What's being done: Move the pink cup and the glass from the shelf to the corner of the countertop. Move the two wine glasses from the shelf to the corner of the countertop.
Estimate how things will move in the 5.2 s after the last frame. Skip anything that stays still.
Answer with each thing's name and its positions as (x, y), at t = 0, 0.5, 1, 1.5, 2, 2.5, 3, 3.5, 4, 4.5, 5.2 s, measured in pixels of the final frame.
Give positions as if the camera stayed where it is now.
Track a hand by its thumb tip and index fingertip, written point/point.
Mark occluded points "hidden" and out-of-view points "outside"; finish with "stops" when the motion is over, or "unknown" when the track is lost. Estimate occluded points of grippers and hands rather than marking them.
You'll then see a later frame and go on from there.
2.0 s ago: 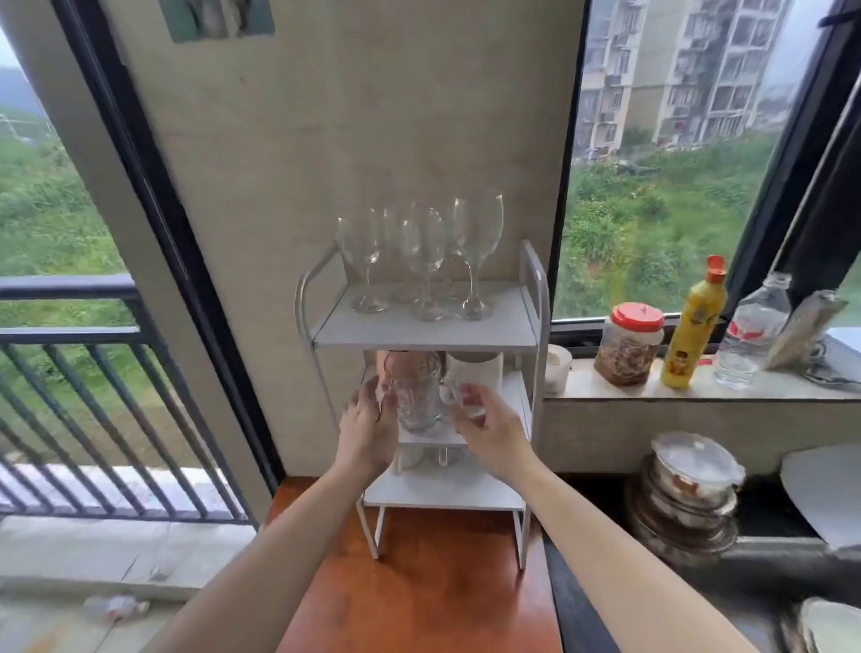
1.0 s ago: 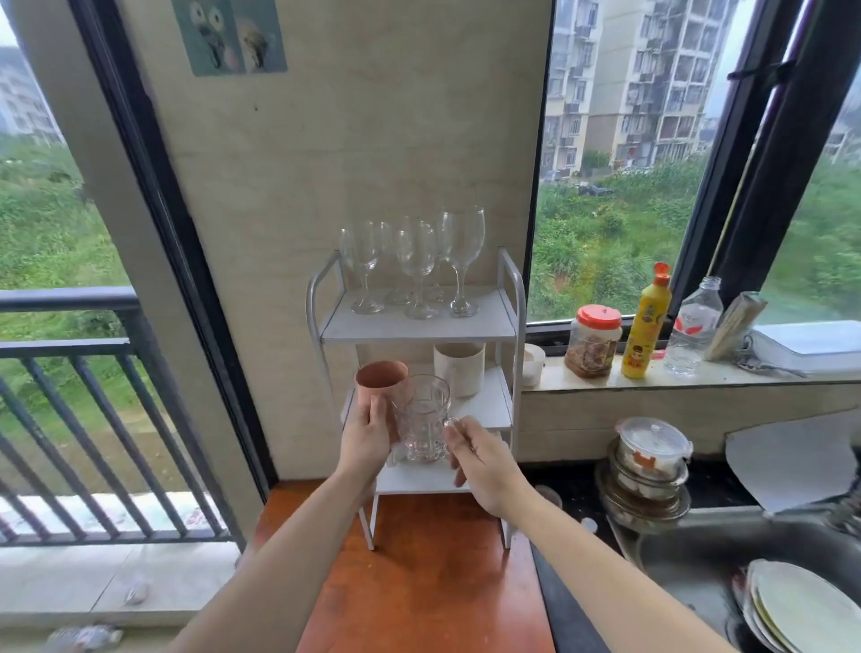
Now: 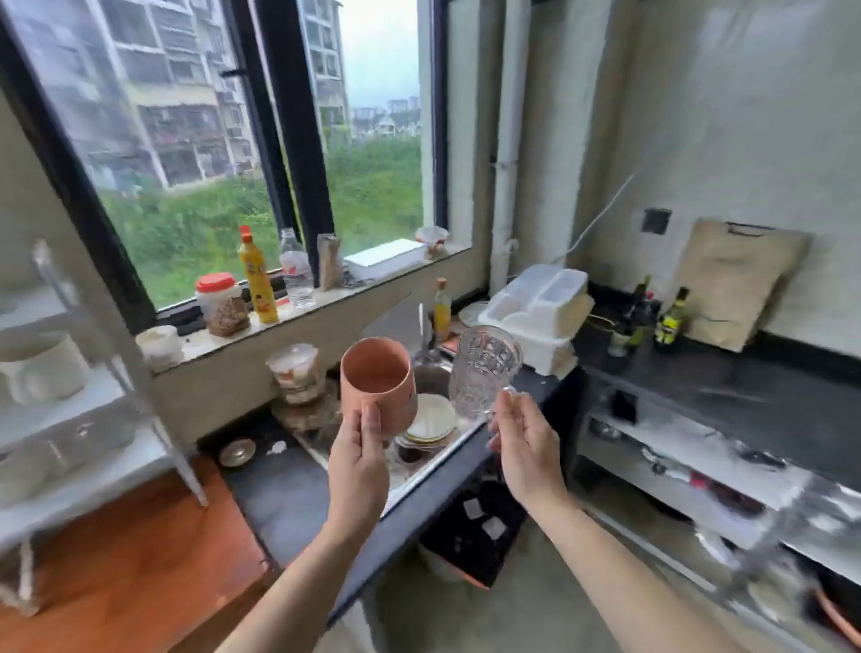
pink cup: (378, 384) (830, 385) outside outside outside outside outside outside stops
clear glass mug: (484, 370) outside outside outside outside outside outside hidden hidden hidden hidden
left hand: (373, 405)/(386, 401) (842, 398)/(827, 421) outside outside outside outside outside outside outside (753, 308)/(715, 275) (346, 419)/(260, 402)
right hand: (501, 394)/(493, 420) outside outside outside outside outside outside outside outside (710, 290)/(691, 250) (371, 382)/(343, 333)

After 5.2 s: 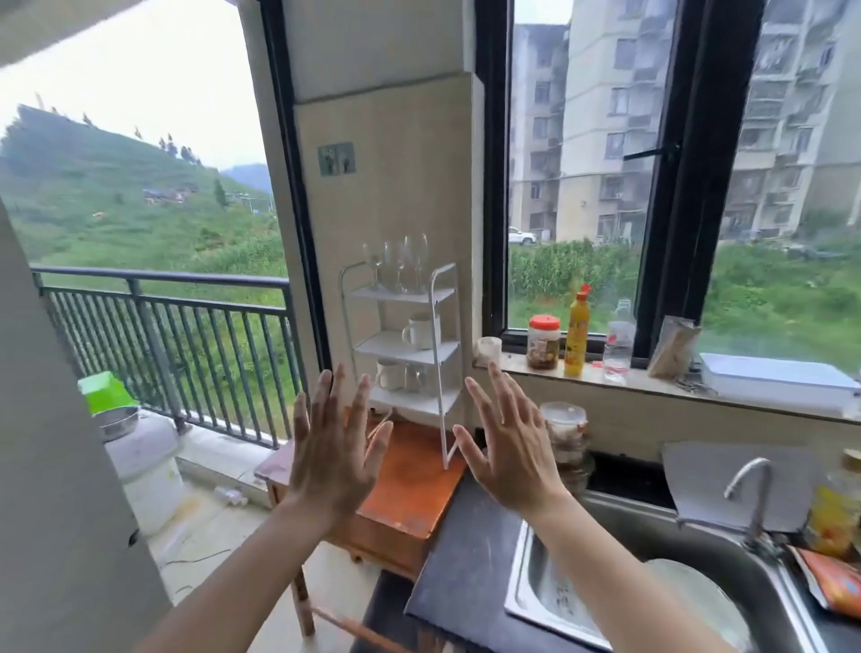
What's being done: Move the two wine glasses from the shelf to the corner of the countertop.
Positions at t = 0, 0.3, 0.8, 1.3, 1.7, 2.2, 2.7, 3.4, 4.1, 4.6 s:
small wine glass: (374, 264) (374, 264) (374, 264) (374, 264) (362, 251) (346, 245) (441, 248) hidden hidden hidden
large wine glass: (418, 261) (418, 261) (418, 261) (418, 261) (416, 253) (414, 241) (518, 268) hidden hidden hidden
left hand: (388, 426)/(364, 378) (390, 307)/(372, 276) (370, 264)/(356, 243) (382, 245)/(371, 236) (371, 238)/(364, 234) (360, 236)/(347, 224) (463, 244)/(465, 226) unknown
right hand: (460, 432)/(473, 382) (452, 317)/(469, 285) (411, 260)/(427, 241) (401, 236)/(425, 226) (401, 234)/(416, 233) (396, 224)/(416, 220) (504, 246)/(540, 227) unknown

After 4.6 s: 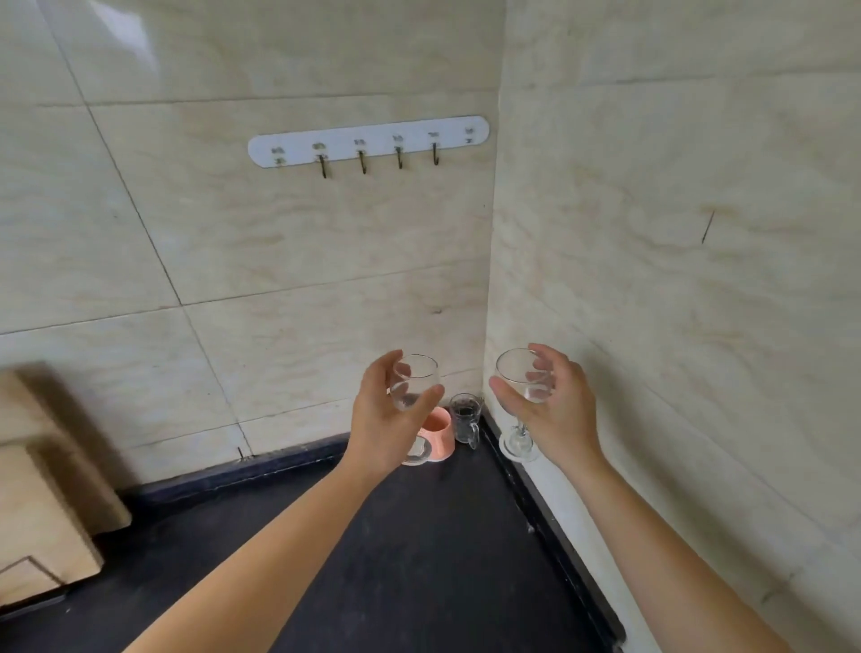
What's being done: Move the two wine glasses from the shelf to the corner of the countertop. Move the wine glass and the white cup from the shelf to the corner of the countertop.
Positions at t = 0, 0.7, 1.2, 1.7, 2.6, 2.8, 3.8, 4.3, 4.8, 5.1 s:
small wine glass: (416, 397) (446, 455) stops
large wine glass: (522, 392) (491, 432) (486, 437) (484, 445) stops
left hand: (436, 389)/(406, 354) (458, 451)/(441, 428) (462, 455)/(450, 429) (380, 375)/(365, 356) unknown
right hand: (492, 384)/(524, 347) (474, 427)/(489, 412) (471, 434)/(496, 415) (440, 357)/(457, 337) unknown

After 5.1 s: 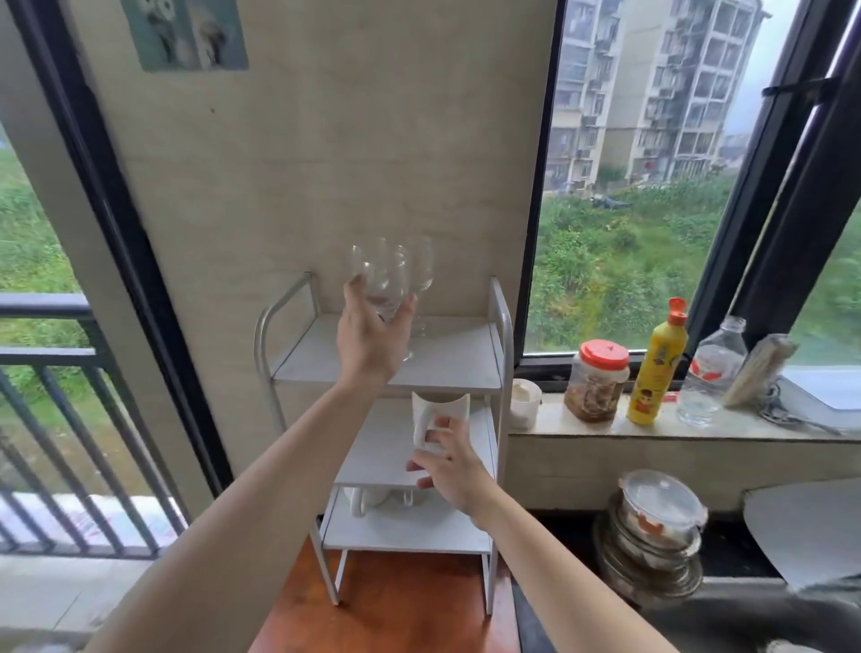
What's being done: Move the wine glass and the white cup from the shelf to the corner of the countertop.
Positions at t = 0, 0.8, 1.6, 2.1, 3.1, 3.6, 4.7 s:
small wine glass: (386, 295) (361, 538) hidden hidden hidden hidden hidden
white cup: (440, 419) (452, 534) hidden hidden hidden hidden hidden
left hand: (411, 293)/(365, 274) (398, 555)/(351, 503) unknown
right hand: (413, 450)/(430, 420) (493, 576)/(481, 621) unknown

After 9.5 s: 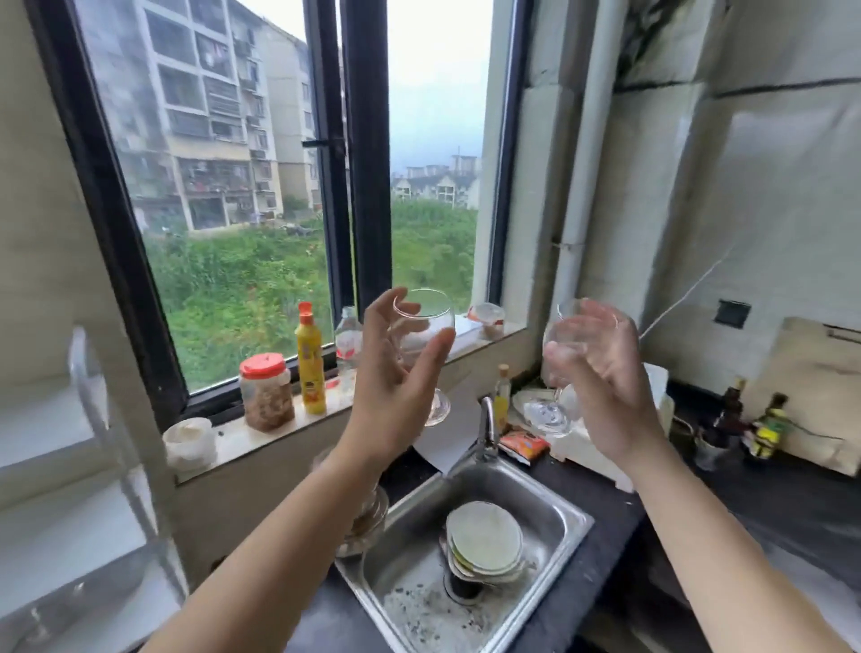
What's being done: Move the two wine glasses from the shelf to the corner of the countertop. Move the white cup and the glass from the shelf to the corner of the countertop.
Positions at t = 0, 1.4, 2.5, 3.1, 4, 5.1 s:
small wine glass: (424, 343) outside outside outside outside hidden
small wine glass: (573, 354) outside outside outside hidden hidden
left hand: (445, 333)/(408, 292) outside outside outside outside outside
right hand: (551, 345)/(571, 303) outside outside outside outside (575, 552)/(538, 458)

